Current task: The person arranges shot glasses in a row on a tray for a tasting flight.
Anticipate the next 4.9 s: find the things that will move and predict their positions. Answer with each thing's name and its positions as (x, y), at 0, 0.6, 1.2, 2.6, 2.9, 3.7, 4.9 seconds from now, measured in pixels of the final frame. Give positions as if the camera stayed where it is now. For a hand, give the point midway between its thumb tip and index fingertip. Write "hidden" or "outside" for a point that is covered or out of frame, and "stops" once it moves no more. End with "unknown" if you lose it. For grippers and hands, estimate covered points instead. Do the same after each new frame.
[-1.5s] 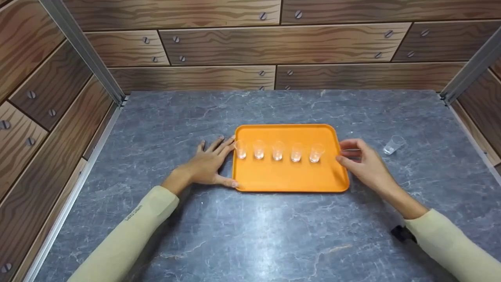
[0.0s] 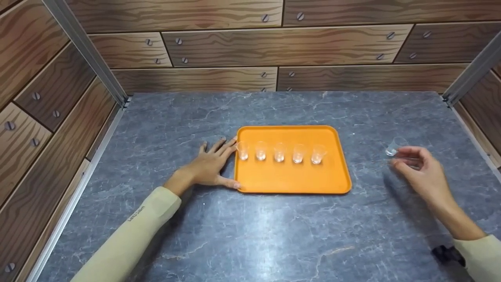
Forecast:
clear shot glass: (395, 147) (395, 147) (395, 147) (393, 148) (391, 147) (387, 148) (359, 150)
right hand: (397, 159) (407, 153) (402, 150) (395, 147) (394, 147) (390, 147) (362, 149)

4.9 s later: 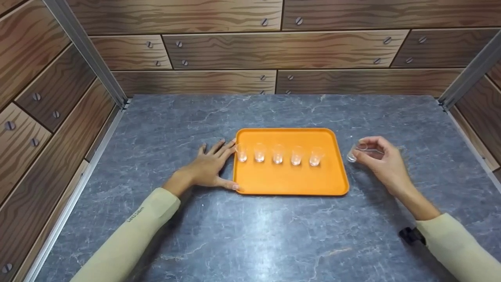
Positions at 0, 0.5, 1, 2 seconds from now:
clear shot glass: (356, 153) (344, 155) (339, 158) (336, 157)
right hand: (359, 152) (346, 155) (342, 157) (339, 159)

